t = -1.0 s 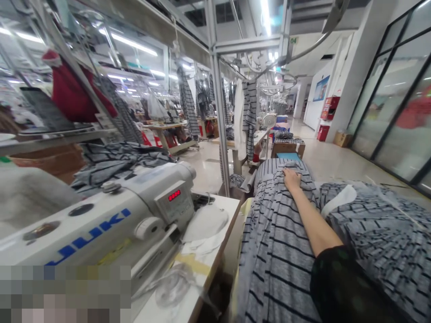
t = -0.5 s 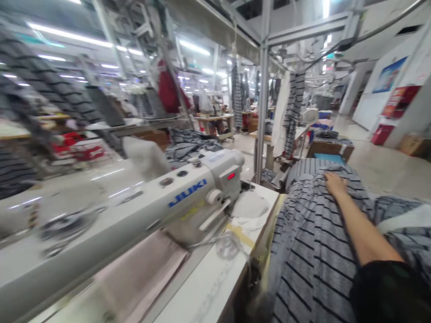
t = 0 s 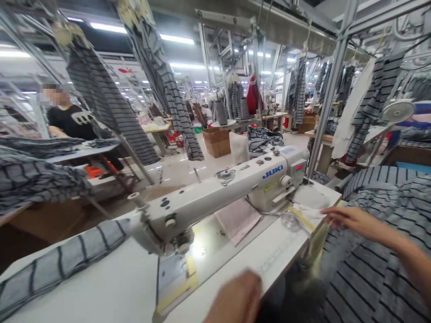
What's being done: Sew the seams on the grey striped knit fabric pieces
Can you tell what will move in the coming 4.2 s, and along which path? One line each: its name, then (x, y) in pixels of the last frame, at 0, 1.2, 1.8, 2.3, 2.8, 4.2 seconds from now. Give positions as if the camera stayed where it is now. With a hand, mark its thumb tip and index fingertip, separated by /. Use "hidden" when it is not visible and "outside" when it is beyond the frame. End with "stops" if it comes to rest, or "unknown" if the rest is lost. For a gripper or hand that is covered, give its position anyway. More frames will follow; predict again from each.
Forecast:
left hand: (258, 283)/(255, 268) (235, 229)/(236, 226) (236, 230)/(236, 227) (235, 229)/(235, 225) (235, 233)/(240, 233) (234, 231)/(238, 233)
right hand: (327, 215)/(319, 215) (252, 247)/(267, 235) (250, 232)/(263, 229) (258, 228)/(265, 229) (274, 241)/(261, 247) (245, 257)/(258, 224)

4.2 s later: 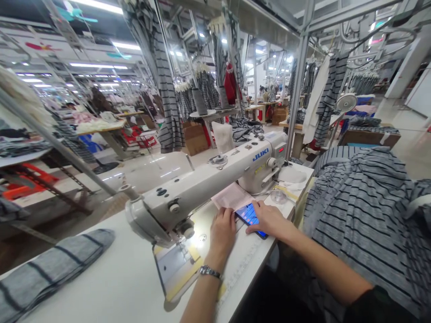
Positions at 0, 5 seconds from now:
right hand: (246, 231)/(252, 203) (313, 221)/(308, 227)

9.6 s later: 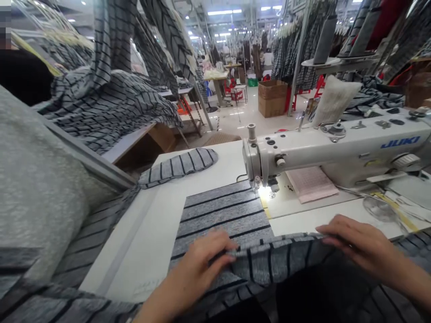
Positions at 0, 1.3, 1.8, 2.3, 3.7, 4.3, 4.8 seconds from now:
large grey striped fabric panel: (219, 220) (219, 220) (219, 220) (219, 220) (221, 209) (215, 218) (216, 231)
small rounded striped fabric piece: (276, 257) (243, 232) (242, 231) (242, 237) (272, 225) (274, 231) (263, 238)
left hand: (229, 253)/(233, 255) (249, 189)/(251, 192) (245, 193)/(248, 199) (249, 195)/(249, 195) (258, 198)/(253, 194) (257, 203)/(253, 194) (249, 201)/(248, 192)

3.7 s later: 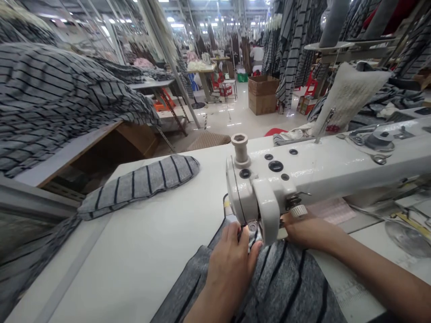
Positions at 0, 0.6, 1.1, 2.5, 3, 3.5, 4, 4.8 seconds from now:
large grey striped fabric panel: (192, 292) (185, 299) (187, 321) outside (204, 313) (212, 310) (212, 287) (203, 286)
small rounded striped fabric piece: (279, 287) (281, 289) (264, 301) (230, 281) (233, 282) (236, 282) (237, 283) (238, 300)
left hand: (256, 237)/(249, 227) (254, 239)/(248, 225) (243, 238)/(242, 222) (238, 318)/outside outside outside (222, 312)/(221, 274) (252, 267)/(257, 262)
right hand: (282, 224)/(277, 230) (284, 225)/(282, 233) (276, 240)/(267, 235) outside outside outside/(289, 321) outside outside

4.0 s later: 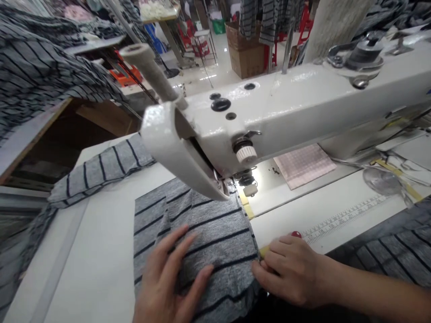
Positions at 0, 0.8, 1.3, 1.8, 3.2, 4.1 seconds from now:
large grey striped fabric panel: (192, 247) (176, 248) (169, 242) (169, 241) (177, 245) (162, 210)
small rounded striped fabric piece: (215, 240) (216, 254) (197, 233) (198, 232) (205, 226) (183, 191)
left hand: (203, 264)/(199, 236) (228, 226)/(234, 221) (245, 238)/(243, 214) (232, 231)/(241, 210) (248, 302)/(250, 257) (226, 244)/(231, 214)
right hand: (267, 274)/(256, 273) (271, 278)/(256, 270) (270, 274)/(257, 271) (262, 272)/(252, 273) (267, 275)/(259, 273) (253, 222)/(241, 222)

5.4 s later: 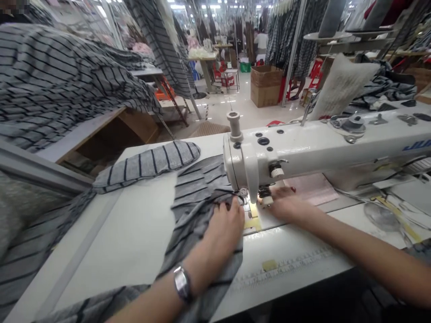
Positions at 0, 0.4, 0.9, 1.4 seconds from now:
large grey striped fabric panel: (199, 229) (190, 221) (186, 231) (128, 297)
small rounded striped fabric piece: (210, 197) (208, 183) (210, 189) (170, 239)
left hand: (232, 217)/(241, 210) (225, 207)/(241, 201) (208, 193)/(228, 190) (192, 291)/(205, 272)
right hand: (269, 205)/(261, 203) (276, 204)/(264, 202) (281, 200)/(271, 192) (246, 252)/(252, 248)

